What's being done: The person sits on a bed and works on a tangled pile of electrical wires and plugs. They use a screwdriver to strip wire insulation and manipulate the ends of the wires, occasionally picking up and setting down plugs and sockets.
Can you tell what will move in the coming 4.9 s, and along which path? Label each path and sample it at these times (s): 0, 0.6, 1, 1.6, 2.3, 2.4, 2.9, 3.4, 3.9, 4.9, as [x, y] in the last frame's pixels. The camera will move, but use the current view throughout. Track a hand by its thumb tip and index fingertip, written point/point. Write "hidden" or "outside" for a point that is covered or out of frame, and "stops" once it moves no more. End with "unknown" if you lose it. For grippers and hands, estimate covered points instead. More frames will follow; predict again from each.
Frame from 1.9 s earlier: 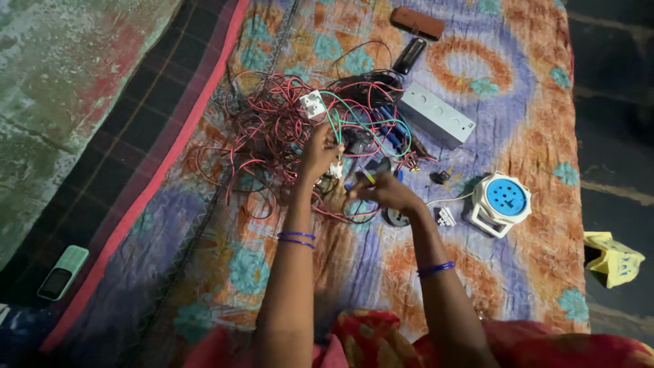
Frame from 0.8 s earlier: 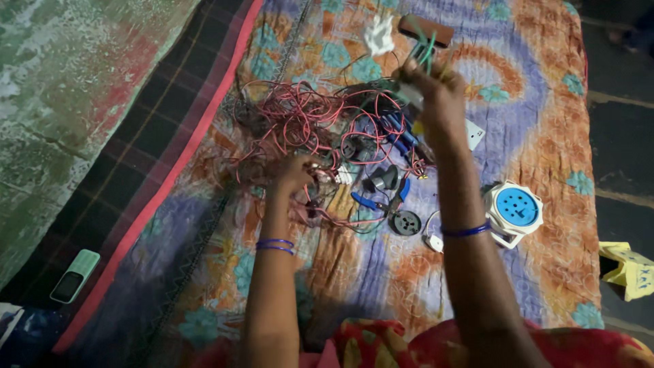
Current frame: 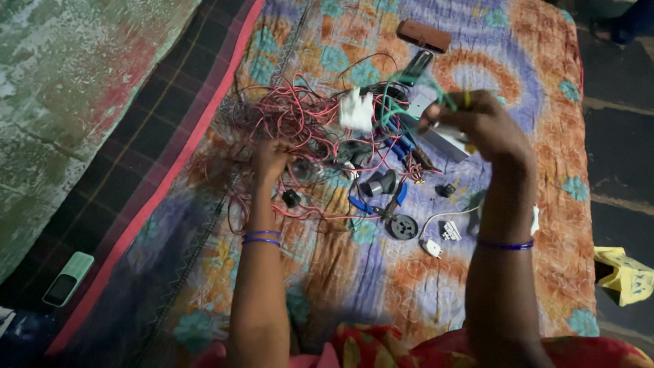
green wire: [399, 102] [455, 89] [450, 57] [347, 49] [352, 70] [349, 79] [288, 142] [298, 138] [314, 142] [308, 146]
white switch with exposed terminals: [356, 109] [485, 8] [472, 16] [421, 82] [441, 53] [414, 59] [337, 117] [324, 116] [332, 114] [357, 127]
small white two-pin socket: [479, 85] [569, 68] [531, 58] [525, 77] [520, 91] [500, 100] [413, 121] [392, 133] [405, 136] [399, 142]
yellow screwdriver: [468, 102] [542, 112] [508, 104] [528, 77] [502, 130] [482, 141] [431, 169] [463, 177] [442, 131] [426, 146]
black bulb holder: hidden [447, 248] [395, 152] [260, 83] [298, 91] [323, 114] [366, 158] stops
square white socket: [338, 194] [336, 210] stops
left hand: [293, 147]/[293, 147] [297, 178]/[294, 172] [410, 169]/[414, 146] [225, 57]/[235, 55] [271, 67]/[271, 68] [309, 90]/[306, 101] [400, 99]/[418, 110] [379, 116]/[391, 97] [394, 114]/[406, 96] [404, 150]/[401, 138]
right hand: [432, 111]/[428, 123] [598, 16]/[579, 29] [553, 17]/[540, 23] [502, 75]/[492, 80] [538, 59]/[508, 67] [507, 72]/[483, 80] [428, 103]/[405, 129] [481, 140]/[464, 138] [418, 132]/[417, 127] [412, 135]/[407, 144]

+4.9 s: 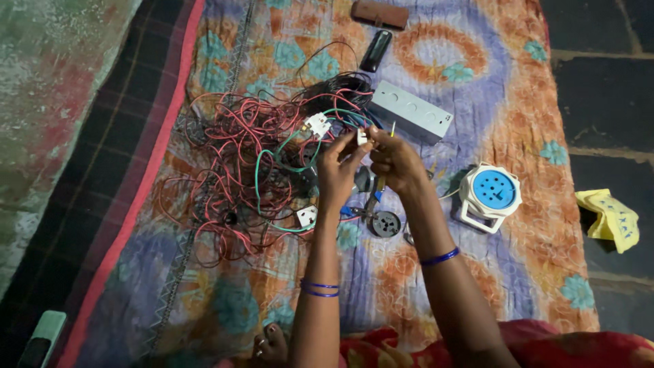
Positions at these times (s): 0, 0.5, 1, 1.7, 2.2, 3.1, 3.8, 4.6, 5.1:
green wire: [268, 155] [272, 154] [267, 154] [271, 154] [301, 154] [364, 113] [356, 126] [285, 147] [319, 113]
white switch with exposed terminals: [318, 126] [322, 121] [316, 124] [323, 121] [338, 116] [349, 129] [388, 105] [436, 145] [372, 155]
small white two-pin socket: [362, 137] [365, 142] [365, 142] [356, 136] [360, 173] [355, 204] stops
yellow screwdriver: [391, 136] [391, 151] [388, 148] [395, 138] [434, 109] [449, 121] [414, 112] [464, 144] [408, 133]
left hand: [368, 146]/[363, 133] [367, 151]/[364, 137] [364, 149]/[360, 133] [362, 138]/[360, 121] [359, 159]/[357, 152] [336, 139]/[343, 145] [344, 134]/[349, 128] [261, 103]/[262, 96] [315, 129]/[317, 114]
right hand: [375, 127]/[372, 137] [376, 127]/[376, 136] [370, 127]/[374, 135] [371, 127]/[370, 131] [410, 102]/[408, 104] [425, 116]/[427, 111] [385, 114]/[385, 101] [447, 134]/[439, 140] [390, 136]/[391, 145]

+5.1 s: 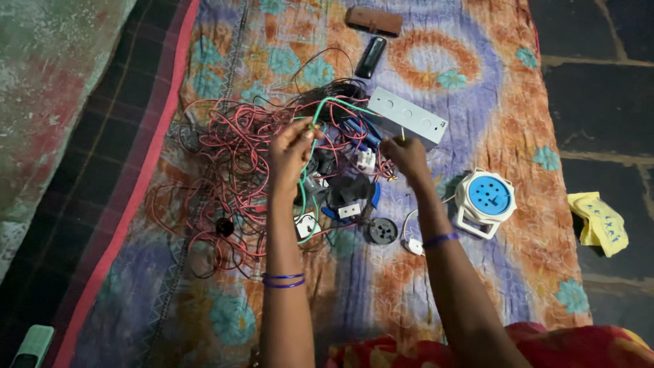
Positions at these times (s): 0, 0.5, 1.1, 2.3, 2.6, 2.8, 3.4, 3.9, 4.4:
green wire: [315, 118] [362, 114] [370, 128] [295, 161] [295, 162] [315, 184] [296, 162] [297, 155] [294, 153]
yellow screwdriver: [403, 138] [381, 138] [384, 160] [403, 149] [410, 152] [448, 159] [411, 168] [422, 159] [429, 150]
left hand: [311, 134]/[313, 119] [345, 140]/[339, 126] [359, 141]/[354, 135] [374, 131]/[370, 132] [379, 140]/[375, 139] [327, 120]/[326, 119] [373, 130]/[369, 129] [384, 138]/[383, 135] [403, 143]/[392, 144]
right hand: [385, 141]/[386, 150] [350, 131]/[349, 137] [393, 104]/[388, 118] [389, 124]/[382, 133] [386, 134]/[382, 137] [427, 131]/[422, 133] [390, 168]/[392, 168] [401, 134]/[400, 143] [408, 130]/[400, 134]

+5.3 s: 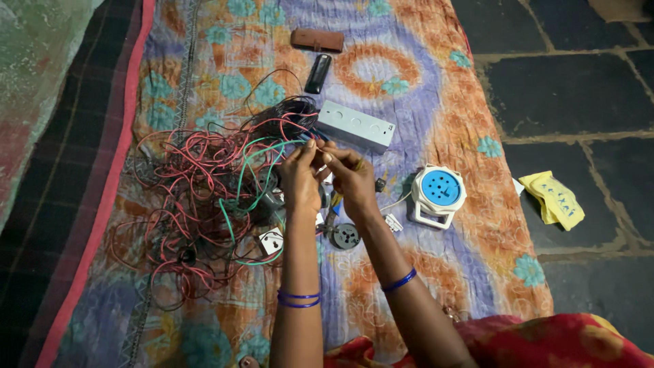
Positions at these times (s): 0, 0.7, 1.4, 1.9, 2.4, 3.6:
green wire: [243, 169] [219, 176] [212, 176] [209, 174] [209, 179] [227, 181]
yellow screwdriver: [354, 172] [390, 212] [383, 209] [378, 208] stops
blue-handled pliers: [338, 155] [338, 155] [327, 142] [336, 145] [331, 128] [309, 133]
left hand: [310, 142]/[319, 144] [289, 142]/[292, 142] [282, 152]/[289, 155] [266, 153]/[277, 163] [268, 157]/[277, 162] [310, 146]/[313, 150]
right hand: [327, 157]/[325, 156] [374, 182]/[381, 178] [345, 157]/[344, 144] [353, 155]/[356, 154] [348, 154]/[344, 147] [309, 208]/[306, 199]

